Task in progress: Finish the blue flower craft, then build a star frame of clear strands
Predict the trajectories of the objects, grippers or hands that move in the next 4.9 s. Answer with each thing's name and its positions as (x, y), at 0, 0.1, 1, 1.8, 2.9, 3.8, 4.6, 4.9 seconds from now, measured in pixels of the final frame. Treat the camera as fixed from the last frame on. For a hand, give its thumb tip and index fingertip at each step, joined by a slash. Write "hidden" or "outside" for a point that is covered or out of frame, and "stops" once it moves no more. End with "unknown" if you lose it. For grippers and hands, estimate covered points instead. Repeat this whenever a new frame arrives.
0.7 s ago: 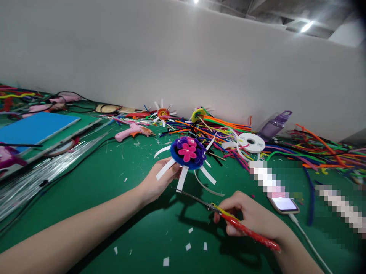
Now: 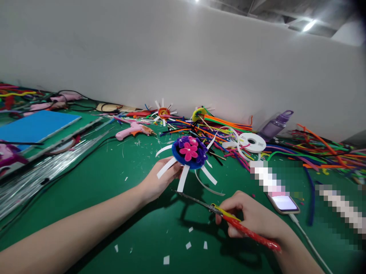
blue flower craft with white ribbon strips: (189, 152) (189, 152) (191, 154) (192, 155) (177, 138) (186, 149) (191, 156) (192, 157)
red and yellow scissors: (222, 214) (222, 214) (222, 212) (222, 214) (222, 214) (230, 212) (226, 218) (226, 219)
left hand: (184, 164)/(184, 169) (184, 164)/(184, 169) (186, 167)/(184, 172) (187, 166)/(184, 173) (175, 153)/(173, 158) (180, 162)/(177, 167) (186, 167)/(180, 174) (187, 169)/(180, 175)
right hand: (225, 240)/(223, 230) (225, 239)/(223, 230) (225, 236)/(223, 233) (228, 241)/(224, 234) (230, 247)/(220, 225) (239, 232)/(224, 230) (238, 242)/(226, 241) (238, 242)/(226, 241)

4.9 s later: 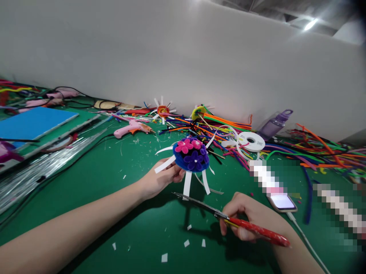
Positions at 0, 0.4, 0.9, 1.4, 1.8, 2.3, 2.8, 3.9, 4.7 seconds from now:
blue flower craft with white ribbon strips: (191, 155) (192, 157) (192, 157) (192, 157) (183, 143) (169, 133) (176, 138) hidden (183, 147)
red and yellow scissors: (224, 218) (225, 218) (224, 217) (222, 216) (218, 220) (220, 190) (225, 181) (222, 188) (222, 188)
left hand: (186, 167)/(179, 173) (187, 168)/(179, 175) (187, 167)/(181, 174) (187, 166)/(181, 174) (180, 159)/(176, 163) (171, 147)/(170, 149) (176, 152)/(174, 157) unknown
right hand: (236, 240)/(224, 239) (235, 245)/(225, 240) (232, 247)/(227, 239) (229, 246)/(229, 236) (225, 250)/(225, 232) (218, 209)/(215, 188) (222, 188)/(232, 177) (221, 191)/(229, 182) (221, 192)/(228, 178)

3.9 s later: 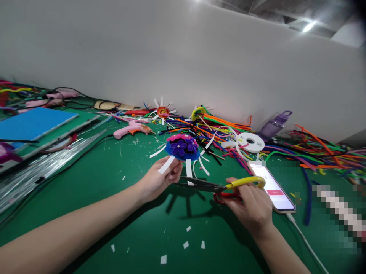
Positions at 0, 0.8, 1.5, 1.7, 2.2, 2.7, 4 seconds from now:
blue flower craft with white ribbon strips: hidden (183, 148) (183, 148) (179, 145) (168, 138) (168, 139) (179, 150)
red and yellow scissors: (222, 189) (222, 189) (221, 190) (221, 190) (239, 175) (234, 170) (234, 171)
right hand: (221, 192)/(228, 182) (220, 193)/(228, 179) (223, 188)/(229, 186) (223, 186)/(231, 186) (232, 179)/(239, 176) (230, 177)/(236, 176) (234, 178)/(241, 179)

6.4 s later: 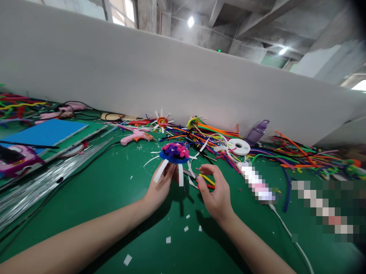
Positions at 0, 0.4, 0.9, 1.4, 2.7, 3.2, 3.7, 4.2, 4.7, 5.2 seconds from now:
blue flower craft with white ribbon strips: (174, 154) (171, 154) (174, 156) (182, 162) (178, 155) (175, 155) (179, 159) (186, 167) (189, 169) (186, 167)
left hand: (177, 163)/(179, 165) (177, 167)/(178, 166) (178, 170)/(180, 172) (186, 178)/(185, 174) unknown
right hand: (200, 178)/(201, 170) (189, 176)/(194, 167) (194, 176)/(188, 176) (190, 187)/(187, 185) (191, 181)/(190, 173) (201, 182)/(195, 176) (188, 185)/(192, 175) (193, 183)/(197, 178) (197, 182)/(203, 184) (199, 180)/(200, 182)

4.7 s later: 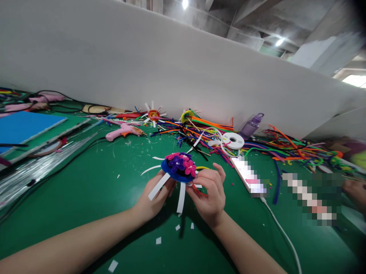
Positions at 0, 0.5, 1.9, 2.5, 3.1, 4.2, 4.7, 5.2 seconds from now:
blue flower craft with white ribbon strips: (179, 167) (176, 165) (174, 160) (171, 158) (172, 159) (178, 166) stops
left hand: (174, 177)/(174, 184) (172, 175)/(172, 182) (175, 173)/(176, 176) (173, 174)/(175, 173) (174, 173)/(174, 177) (177, 180)/(173, 185) (178, 182)/(177, 186) (181, 183)/(179, 188)
right hand: (188, 183)/(194, 185) (189, 180)/(191, 182) (188, 180)/(191, 181) (186, 188)/(191, 176) (186, 182)/(191, 174) (196, 174)/(196, 173) stops

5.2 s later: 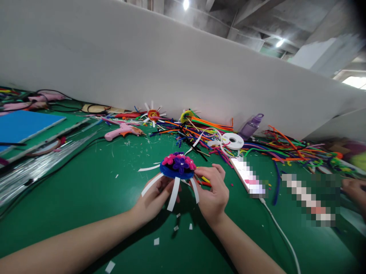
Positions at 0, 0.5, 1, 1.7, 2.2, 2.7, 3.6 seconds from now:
blue flower craft with white ribbon strips: (178, 166) (178, 166) (177, 165) (177, 169) (179, 173) stops
left hand: (180, 183)/(177, 188) (178, 180)/(177, 184) (178, 180)/(176, 185) (175, 184)/(174, 189) (178, 188)/(179, 192) (175, 190)/(179, 196) (175, 192)/(178, 195)

